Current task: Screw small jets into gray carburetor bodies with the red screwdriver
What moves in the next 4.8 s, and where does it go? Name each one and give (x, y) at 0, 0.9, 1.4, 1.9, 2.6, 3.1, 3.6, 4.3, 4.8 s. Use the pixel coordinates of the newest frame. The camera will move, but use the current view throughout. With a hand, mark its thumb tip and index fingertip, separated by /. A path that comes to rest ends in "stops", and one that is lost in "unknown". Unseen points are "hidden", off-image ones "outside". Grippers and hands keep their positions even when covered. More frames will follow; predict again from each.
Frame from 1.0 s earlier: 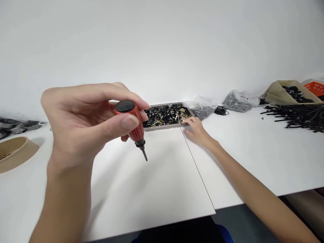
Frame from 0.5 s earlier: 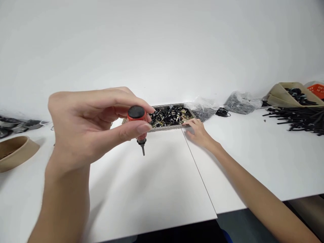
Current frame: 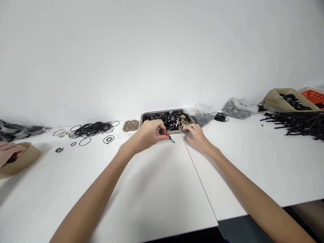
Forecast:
red-handled screwdriver: (166, 134) (169, 143) stops
gray carburetor body: hidden hidden hidden (83, 146) (83, 146) (83, 146) (83, 146) (83, 146) (97, 146)
left hand: (168, 136)/(164, 134) (174, 128)/(177, 130) unknown
right hand: (187, 135)/(183, 130) (183, 132)/(180, 121) (176, 138)/(171, 125) (185, 126)/(175, 127) (179, 136)/(178, 141) (180, 143)/(173, 143) (179, 145)/(171, 143) (179, 146)/(171, 148) (177, 145)/(172, 148)

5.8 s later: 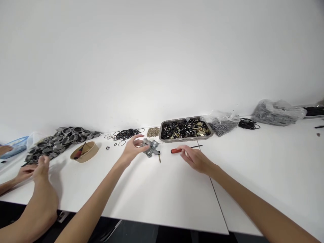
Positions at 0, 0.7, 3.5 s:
gray carburetor body: (151, 147) (182, 163) (183, 163)
left hand: (150, 146)/(144, 136) (159, 139)/(160, 143) unknown
right hand: (182, 153)/(178, 150) (180, 163)/(184, 159) (178, 166)/(185, 161)

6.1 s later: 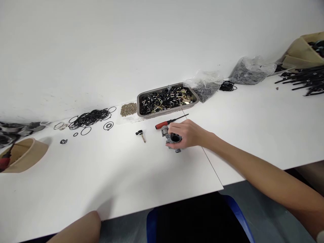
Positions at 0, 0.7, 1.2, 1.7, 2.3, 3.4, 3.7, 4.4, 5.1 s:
brass shaft with black lever: (142, 135) (142, 135) (142, 135) (140, 135) (149, 128) (159, 125) (167, 130) (166, 137) (166, 138)
right hand: (168, 144)/(173, 137) (173, 120)/(175, 124) (174, 119)/(179, 126) (167, 123)/(166, 125) (165, 127)/(163, 128) (173, 117)/(171, 119) (171, 119)/(169, 121) (167, 126)/(164, 128) (167, 126)/(164, 128)

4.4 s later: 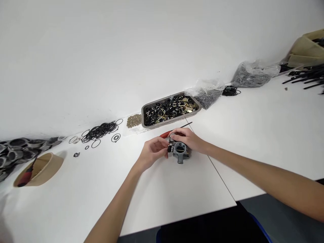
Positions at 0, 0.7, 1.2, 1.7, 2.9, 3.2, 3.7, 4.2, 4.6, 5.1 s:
red-handled screwdriver: (172, 132) (172, 132) (172, 132) (172, 132) (172, 132) (172, 132) (172, 132) (165, 138) (150, 141) (117, 122)
left hand: (170, 148)/(168, 147) (169, 148)/(169, 145) (168, 146)/(167, 147) (169, 147)/(169, 147) (162, 157)/(171, 150) (161, 153)/(168, 147) (162, 144)/(167, 133) (159, 146)/(163, 140) (142, 147)/(144, 142) (120, 129)/(118, 128)
right hand: (171, 136)/(168, 138) (171, 136)/(167, 138) (172, 135)/(169, 138) (171, 136)/(169, 139) (172, 136)/(171, 139) (170, 137)/(165, 139) (170, 138)/(160, 139) (170, 136)/(164, 141) (177, 126)/(172, 133) (176, 126)/(173, 133)

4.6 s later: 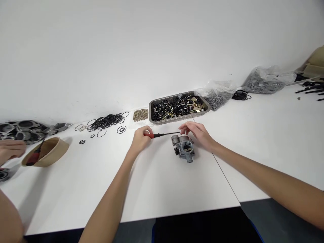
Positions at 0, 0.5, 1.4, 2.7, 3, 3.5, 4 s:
red-handled screwdriver: (157, 135) (129, 113) (121, 125) (128, 122) (130, 122) stops
small brass disc: hidden hidden hidden (191, 108) (185, 132) (190, 143) hidden
left hand: (149, 140)/(151, 135) (129, 119)/(127, 119) (82, 125)/(93, 130) (126, 122)/(124, 123) stops
right hand: (187, 122)/(180, 129) (186, 122)/(181, 129) (200, 105)/(195, 102) (192, 110)/(188, 109) (188, 131)/(185, 132) (195, 141)/(195, 141) (191, 144)/(191, 143)

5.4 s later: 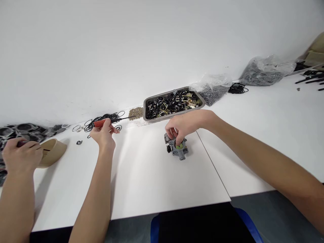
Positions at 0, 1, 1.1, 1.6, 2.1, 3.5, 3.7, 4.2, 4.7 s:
red-handled screwdriver: (112, 121) (125, 125) (125, 125) (125, 125) (125, 124) (117, 103) (111, 105) (106, 104) (103, 104)
left hand: (111, 120)/(110, 122) (120, 121)/(120, 123) (120, 121)/(121, 122) (119, 121)/(120, 122) (121, 120)/(122, 119) (111, 92)/(114, 96) (106, 93)/(111, 98) (104, 92)/(107, 97) (99, 92)/(103, 97)
right hand: (178, 147)/(174, 140) (156, 138)/(154, 134) (156, 137)/(155, 134) (156, 137)/(156, 135) (156, 136)/(157, 135) (171, 158)/(164, 150) (172, 159)/(164, 150) (172, 151)/(164, 153) (172, 151)/(164, 154)

